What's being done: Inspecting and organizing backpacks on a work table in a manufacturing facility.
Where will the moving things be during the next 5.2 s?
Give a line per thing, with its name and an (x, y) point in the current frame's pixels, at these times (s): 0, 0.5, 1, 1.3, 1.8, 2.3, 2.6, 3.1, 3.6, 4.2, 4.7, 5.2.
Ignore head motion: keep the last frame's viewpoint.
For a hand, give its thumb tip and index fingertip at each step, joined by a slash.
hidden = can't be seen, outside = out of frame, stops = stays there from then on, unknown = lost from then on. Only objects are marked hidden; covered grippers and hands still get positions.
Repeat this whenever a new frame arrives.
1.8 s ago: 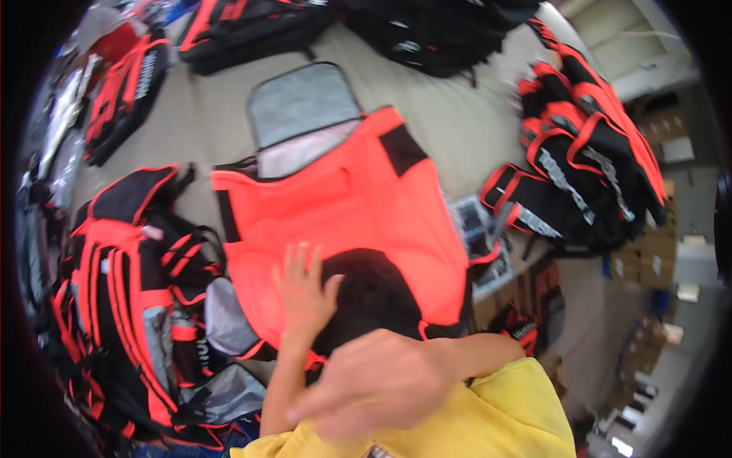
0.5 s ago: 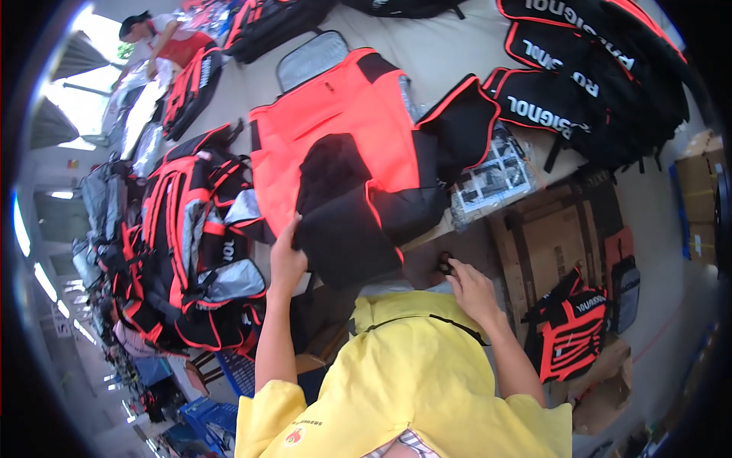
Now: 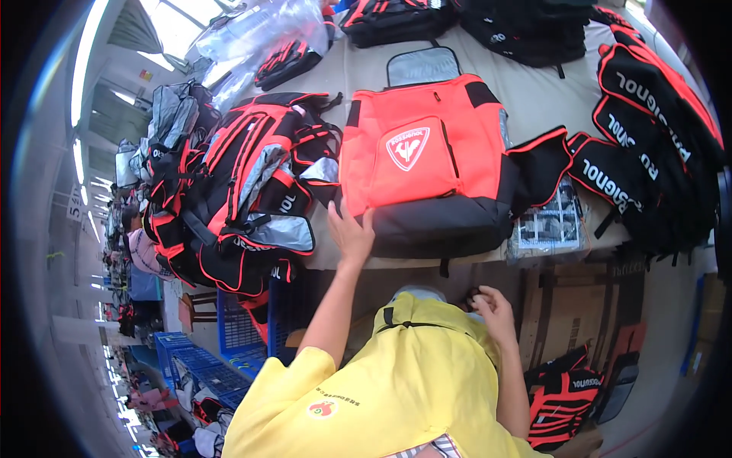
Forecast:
neon red and black backpack: (426, 166) (409, 166) (468, 57) hidden hidden (665, 77) stops
neon red and black backpack: (177, 195) (177, 195) (177, 195) (177, 195) (177, 195) (177, 195) (177, 195) (168, 217) (140, 162) (405, 57) (441, 139) (420, 164)
left hand: (362, 209)/(334, 199) (399, 239)/(373, 242) (384, 174)/(425, 160) unknown
right hand: (474, 299)/(477, 286) (455, 230)/(452, 233) (478, 105)/(503, 89) unknown

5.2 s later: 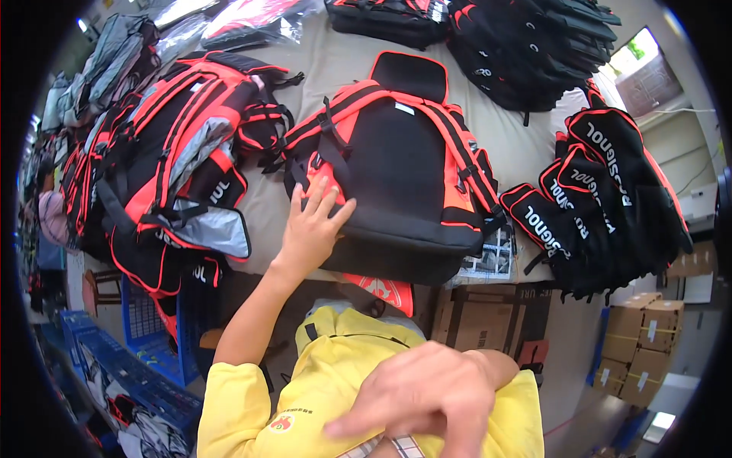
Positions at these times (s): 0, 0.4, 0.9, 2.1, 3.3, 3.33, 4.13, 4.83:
neon red and black backpack: (395, 177) (372, 146) (333, 137) (324, 137) (328, 138) (332, 138) (306, 134) (356, 142)
left hand: (342, 233)/(351, 205) (334, 258)/(349, 241) (340, 271)/(355, 253) (323, 242)/(329, 233) (332, 210)/(311, 190) (340, 207)/(312, 182) (266, 238)/(270, 253) (345, 138)/(351, 146)
right hand: (393, 418)/(366, 436) (228, 220)/(183, 177) (300, 134)/(309, 124) (335, 210)/(332, 193) (335, 185)/(342, 168) (329, 175)/(333, 154) (348, 197)/(347, 185) (378, 211)/(376, 189)

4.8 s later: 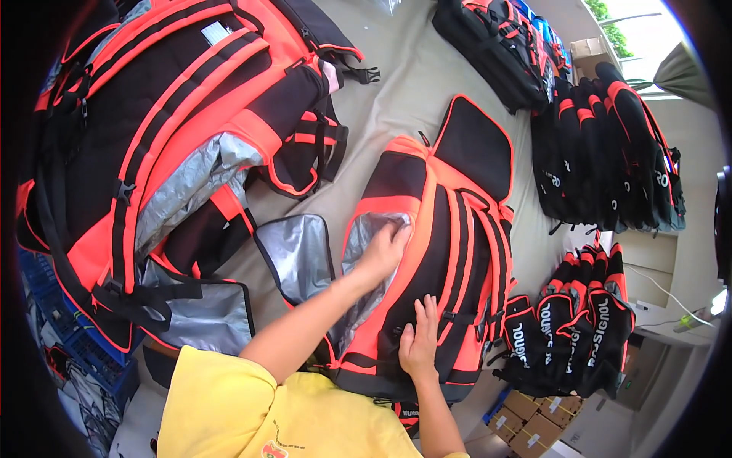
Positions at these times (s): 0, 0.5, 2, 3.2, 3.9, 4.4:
neon red and black backpack: (435, 269) (433, 264) (429, 272) (413, 265) stops
small thread snips on orange cord: hidden hidden (506, 315) (409, 223) stops
left hand: (408, 226)/(406, 228) (406, 275)/(400, 278) (383, 222)/(391, 225) (390, 227)/(398, 233) stops
right hand: (411, 326)/(419, 302) (404, 318)/(409, 299) (517, 313)/(508, 305) (415, 226)/(413, 215) stops

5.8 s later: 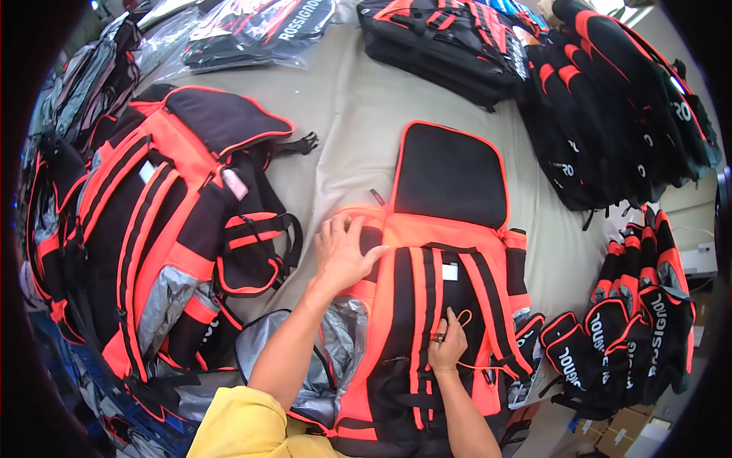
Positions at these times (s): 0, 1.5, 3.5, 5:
neon red and black backpack: (429, 321) (425, 322) (423, 342) (430, 333)
left hand: (381, 248)/(360, 219) (386, 165)/(377, 151) (377, 279)/(399, 270) (384, 150)/(370, 150)
right hand: (444, 321)/(449, 309) (433, 318)/(440, 307) outside (527, 396)/(537, 387)

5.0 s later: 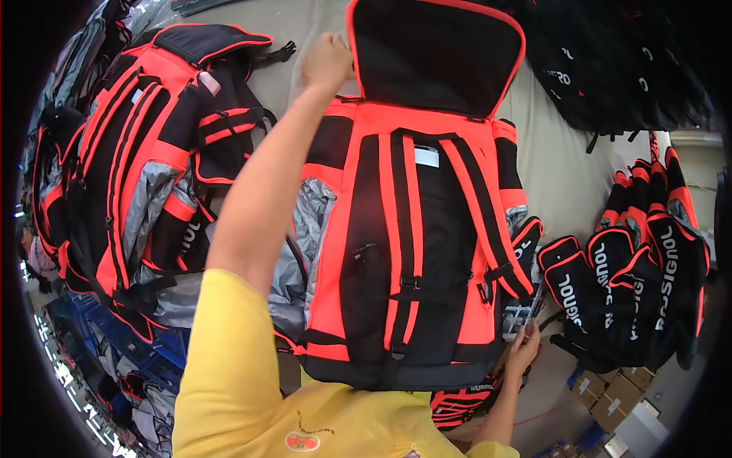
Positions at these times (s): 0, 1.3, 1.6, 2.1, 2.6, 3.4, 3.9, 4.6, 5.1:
neon red and black backpack: (409, 235) (406, 269) (414, 267) (414, 256) (399, 240) (406, 237) (414, 253) (433, 286) (425, 288)
left hand: (350, 45)/(339, 50) (355, 411)/(347, 407) (404, 340)/(389, 314) (314, 149)/(315, 142) (305, 169)/(340, 160) (322, 168)/(354, 159) (353, 222)/(374, 209) (481, 197)/(473, 183) (473, 187)/(456, 164)
right hand: (522, 329)/(533, 319) (501, 280)/(524, 261) (496, 279)/(520, 256) (519, 213)/(517, 199) (493, 196)/(467, 186) (504, 201)/(480, 187) (507, 218)/(491, 198) (359, 378)/(368, 344) (361, 371)/(368, 336)

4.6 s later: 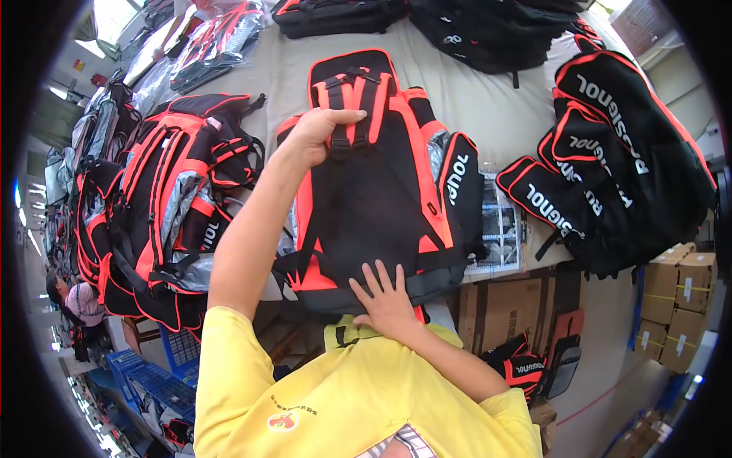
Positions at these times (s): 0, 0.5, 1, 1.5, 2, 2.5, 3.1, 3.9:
neon red and black backpack: (372, 195) (373, 205) (371, 210) (370, 210) (358, 224) (354, 233) (371, 212) (379, 204)
left hand: (362, 112)/(362, 111) (362, 113)/(358, 111) (326, 141)/(315, 140) (274, 262)/(267, 266) (254, 205)/(256, 194) (324, 216)/(324, 201) (451, 277)/(458, 258) (294, 265)/(299, 252)
right hand: (354, 322)/(352, 279) (359, 321)/(354, 278) (362, 316)/(357, 276) (367, 315)/(361, 277) (367, 309)/(366, 272) (372, 307)/(381, 281) (454, 277)/(463, 266) (452, 292)/(449, 283)

